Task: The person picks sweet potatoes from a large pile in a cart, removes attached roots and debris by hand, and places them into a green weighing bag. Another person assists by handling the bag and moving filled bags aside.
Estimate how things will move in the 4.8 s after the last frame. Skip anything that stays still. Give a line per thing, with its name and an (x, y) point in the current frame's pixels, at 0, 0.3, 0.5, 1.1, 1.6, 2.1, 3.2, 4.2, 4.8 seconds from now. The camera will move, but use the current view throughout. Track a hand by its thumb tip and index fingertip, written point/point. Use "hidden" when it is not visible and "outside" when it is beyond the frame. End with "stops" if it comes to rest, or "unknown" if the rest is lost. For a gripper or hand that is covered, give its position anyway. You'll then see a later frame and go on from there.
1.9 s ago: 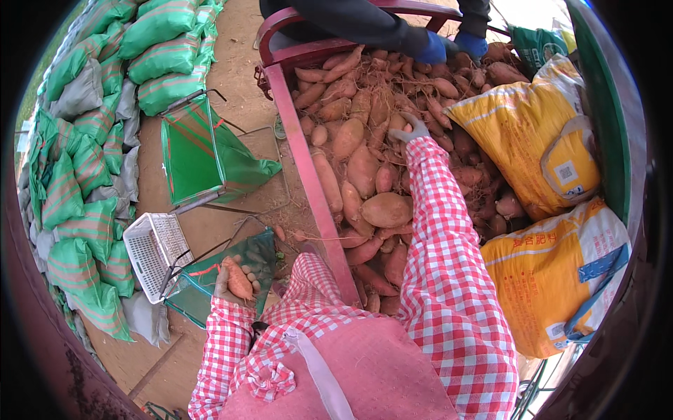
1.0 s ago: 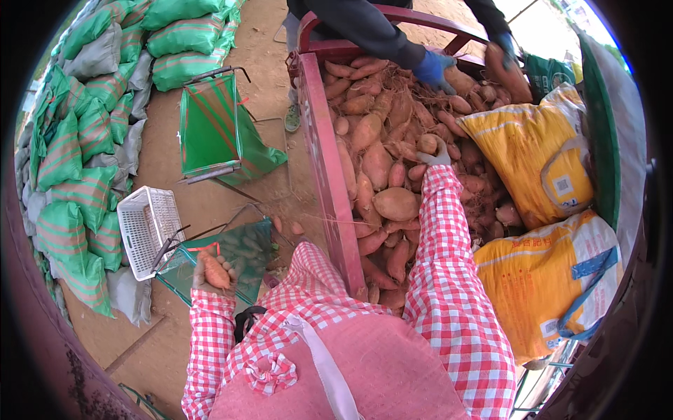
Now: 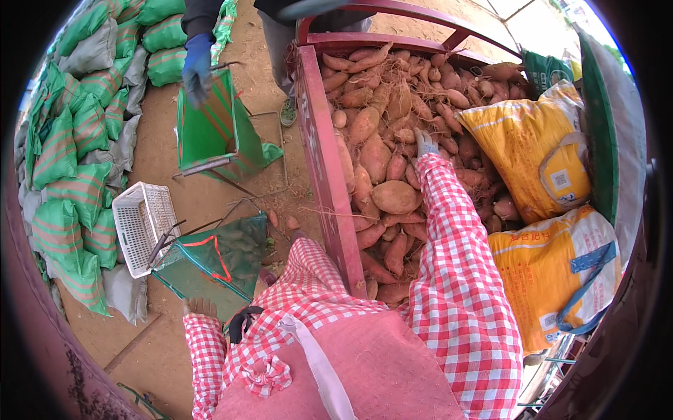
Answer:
small round sweet potato: hidden hidden hidden (285, 235) (232, 226) (190, 284) hidden hidden hidden
long sweet potato with roots: hidden (409, 134) (409, 134) (272, 210) (232, 213) (185, 271) hidden hidden hidden
left hand: (182, 298)/(192, 296) (194, 271)/(207, 265) (206, 252)/(217, 243) (270, 205)/(282, 202) (200, 213)/(215, 197) (158, 277)/(169, 258) (192, 271)/(196, 265) (214, 254)/(217, 249) (231, 247)/(233, 231)
right hand: (413, 158)/(416, 124) (408, 159)/(416, 134) (406, 166)/(419, 149) (300, 249)/(299, 223) (393, 178)/(412, 155) (410, 154)/(426, 148) (341, 199)/(339, 192) (383, 134)/(409, 126) (391, 166)/(408, 152)

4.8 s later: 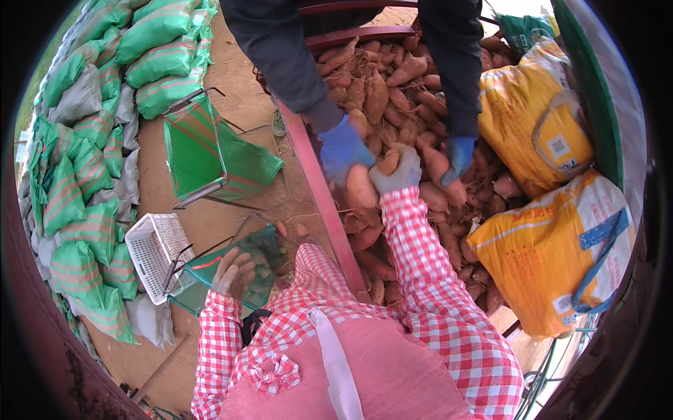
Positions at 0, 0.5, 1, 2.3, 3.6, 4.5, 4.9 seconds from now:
small orange sweet potato: (388, 162) (258, 248) (193, 295) hidden hidden hidden hidden
left hand: (233, 265)/(235, 250) (278, 285)/(253, 218) (188, 306)/(188, 286) (192, 279)/(220, 243) (202, 303)/(207, 296) (203, 300)/(208, 287) (205, 311)/(208, 298)
right hand: (375, 163)/(391, 145) (251, 270)/(249, 220) (308, 239)/(305, 223) (247, 278)/(223, 243) (369, 155)/(385, 142) (369, 157)/(382, 139) (378, 152)/(383, 136)

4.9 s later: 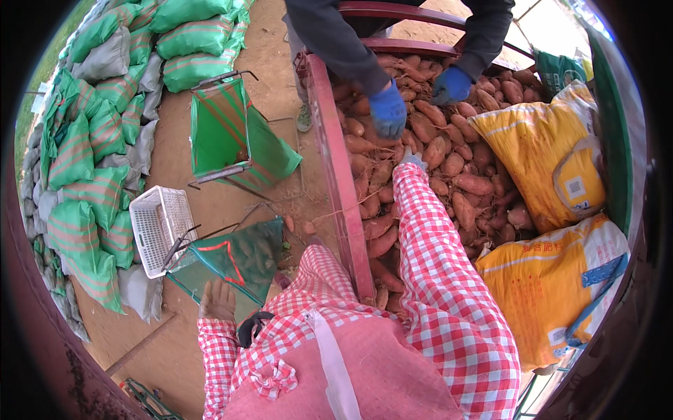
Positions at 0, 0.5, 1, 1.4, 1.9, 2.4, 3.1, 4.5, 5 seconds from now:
long orange sweet potato: hidden hidden (361, 196) (229, 270) (219, 280) (207, 288) (223, 285) hidden hidden
slender pointed sweet potato: hidden hidden hidden hidden (398, 150) (403, 157) (211, 260) hidden hidden
elongated sweet potato: hidden hidden hidden hidden hidden hidden hidden (379, 179) (214, 287)
stubby orange sweet potato: hidden hidden hidden hidden hidden hidden hidden (407, 191) (337, 218)
left hand: (204, 294)/(208, 281) (204, 286)/(210, 273) (229, 257)/(241, 240) (219, 264)/(233, 249) (211, 273)/(215, 259) (192, 286)/(196, 285) (196, 266)/(213, 245) (237, 256)/(251, 241) (212, 281)/(204, 267)
right hand: (401, 164)/(408, 149) (408, 168)/(412, 154) (382, 208)/(373, 194) (367, 164)/(370, 150) (392, 159)/(411, 151) (403, 168)/(405, 169) (295, 261)/(286, 240) (393, 197)/(392, 179) (327, 225)/(325, 208)

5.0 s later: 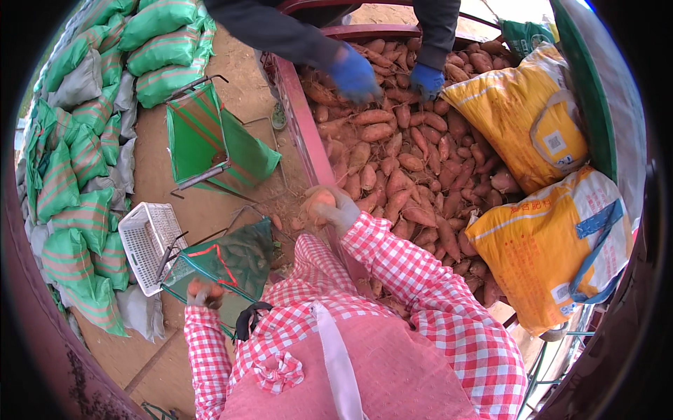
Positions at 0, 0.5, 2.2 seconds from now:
elongated sweet potato: (209, 293) (233, 285) hidden
stubby orange sweet potato: (319, 204) (231, 267) hidden
left hand: (207, 287)/(197, 275) (217, 272)/(236, 248) (183, 318)/(191, 301)
right hand: (310, 211)/(306, 195) (335, 190)/(338, 176) (224, 275)/(211, 266)

